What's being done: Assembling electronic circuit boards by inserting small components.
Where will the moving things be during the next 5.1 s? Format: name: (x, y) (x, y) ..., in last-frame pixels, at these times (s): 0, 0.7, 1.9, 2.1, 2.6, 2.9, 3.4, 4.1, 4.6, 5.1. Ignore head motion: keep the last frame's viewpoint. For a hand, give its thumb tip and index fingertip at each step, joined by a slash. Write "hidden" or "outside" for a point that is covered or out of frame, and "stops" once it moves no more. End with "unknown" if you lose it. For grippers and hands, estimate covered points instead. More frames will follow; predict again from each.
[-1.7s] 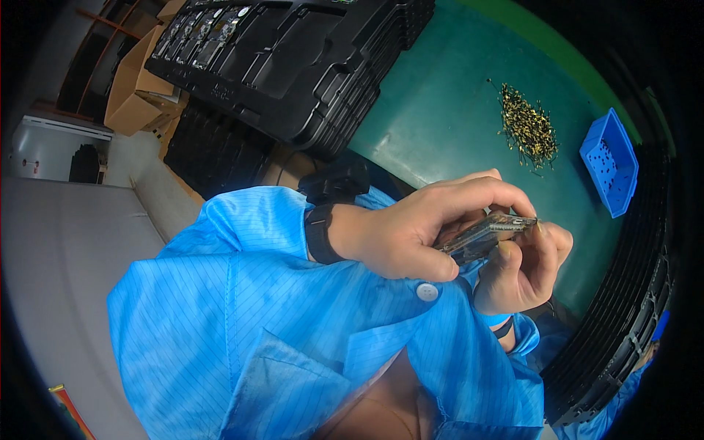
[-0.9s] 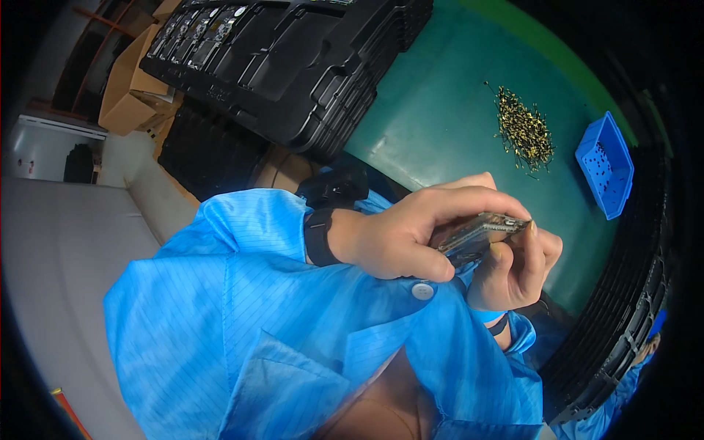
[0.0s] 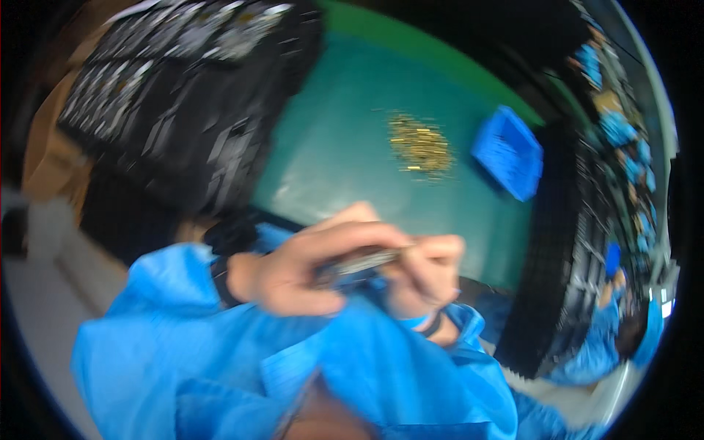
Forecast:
circuit board: (357, 268) (380, 253) (396, 253) (394, 251) (393, 254) (394, 262) (393, 261) (394, 261) (390, 263) (394, 257)
blue anti-static strap with cord: (416, 321) (425, 341) (422, 301) (420, 300) (418, 300) (416, 303) (412, 304) hidden hidden (424, 305)
left hand: (347, 310)/(399, 236) (342, 302)/(392, 231) (371, 303)/(415, 236) (366, 305)/(415, 235) (359, 309)/(413, 239) (355, 317)/(421, 249) (355, 316)/(423, 247) (361, 313)/(421, 245) (362, 312)/(417, 244) (376, 309)/(421, 238)
right hand: (380, 258)/(392, 247) (429, 255)/(435, 215) (418, 258)/(439, 236) (423, 258)/(439, 233) (421, 267)/(435, 240) (416, 277)/(435, 255) (412, 275)/(429, 260) (403, 261)/(427, 259) (401, 266)/(421, 258) (413, 261)/(432, 250)

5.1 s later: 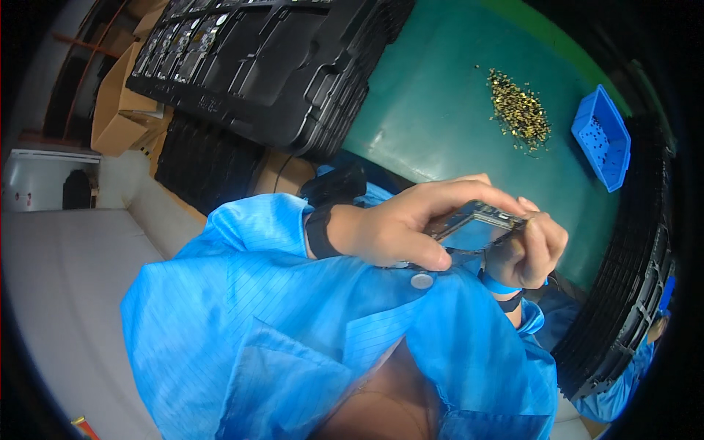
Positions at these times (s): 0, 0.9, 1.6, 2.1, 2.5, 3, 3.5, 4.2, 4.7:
circuit board: (474, 231) (425, 177) (497, 66) (525, 11) (527, 14) (612, 92) stops
blue anti-static strap with cord: (499, 285) (508, 325) (553, 307) (568, 70) (578, 120) (469, 295) (450, 234) (461, 220) (462, 237)
left hand: (453, 275)/(510, 207) (413, 194)/(438, 133) (358, 213)/(383, 185) (316, 218)/(329, 212) (304, 211)/(315, 208) (349, 208)/(358, 206) (410, 198)/(405, 200) (447, 274)/(451, 256) (447, 268)/(452, 269)
right hand: (497, 232)/(520, 224) (440, 245)/(428, 239) (519, 160)/(492, 137) (536, 17)/(532, 21) (519, 16)/(518, 6) (416, 237)/(412, 230) (420, 181)/(413, 183) (438, 177)/(432, 182) (429, 190)/(424, 197)

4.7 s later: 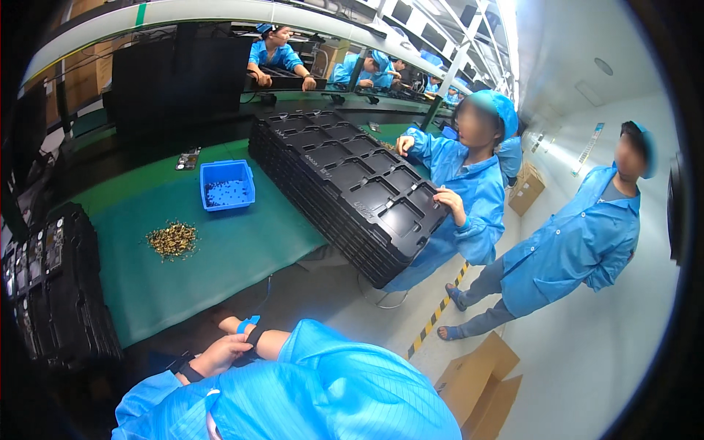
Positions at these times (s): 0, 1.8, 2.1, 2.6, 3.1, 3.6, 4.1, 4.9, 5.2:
blue anti-static strap with cord: (246, 326) (239, 334) (203, 348) (278, 238) (278, 228) (269, 234) stops
left hand: (251, 346)/(256, 343) (207, 335)/(208, 340) (193, 340)/(191, 345) (211, 342)/(213, 347) (195, 345)/(197, 352) (197, 335)/(200, 338) (195, 336)/(199, 341) (207, 341)/(214, 341) (201, 348)/(206, 348)
right hand: (208, 330)/(211, 336) (209, 348)/(205, 351) (211, 355)/(199, 348) (283, 246)/(272, 238) (280, 241)/(279, 226) (278, 238)/(272, 231) (282, 232)/(278, 224) (184, 374)/(173, 351) (186, 366)/(177, 351)

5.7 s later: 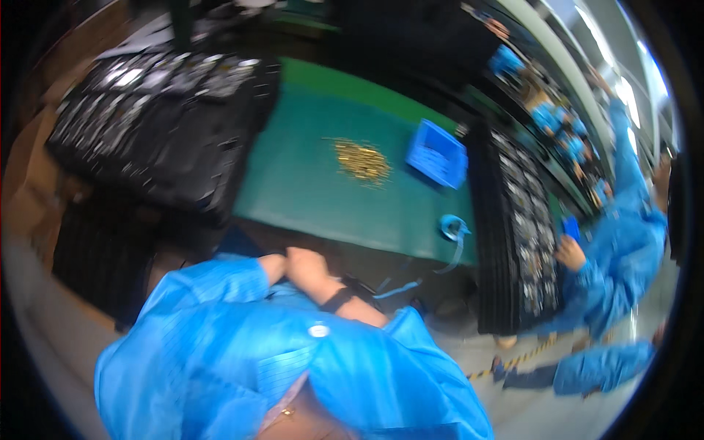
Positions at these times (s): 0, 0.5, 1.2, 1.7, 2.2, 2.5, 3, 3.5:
left hand: (290, 272)/(292, 272) (290, 263)/(295, 261) (260, 272)/(268, 271) (264, 266)/(273, 263) (276, 321)/(292, 321) (273, 334)/(279, 332) (282, 355)/(285, 344) (308, 356)/(324, 348)
right hand: (288, 260)/(290, 256) (293, 252)/(294, 247) (268, 257)/(261, 247) (274, 261)/(276, 257) (327, 322)/(313, 311) (355, 349)/(343, 345) (376, 325)/(377, 323) (378, 375)/(351, 364)

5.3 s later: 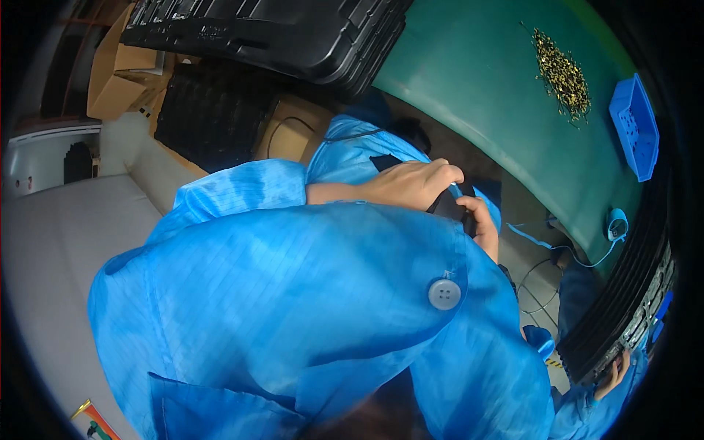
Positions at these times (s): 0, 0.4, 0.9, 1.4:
small black box device: (451, 205) (438, 208) (445, 210) (501, 269)
left hand: (442, 224)/(457, 175) (423, 221)/(447, 201) (434, 227)/(449, 207) (318, 168)/(322, 156)
right hand: (442, 229)/(456, 203) (436, 234)/(450, 205) (439, 237)/(456, 205) (498, 273)/(501, 256)

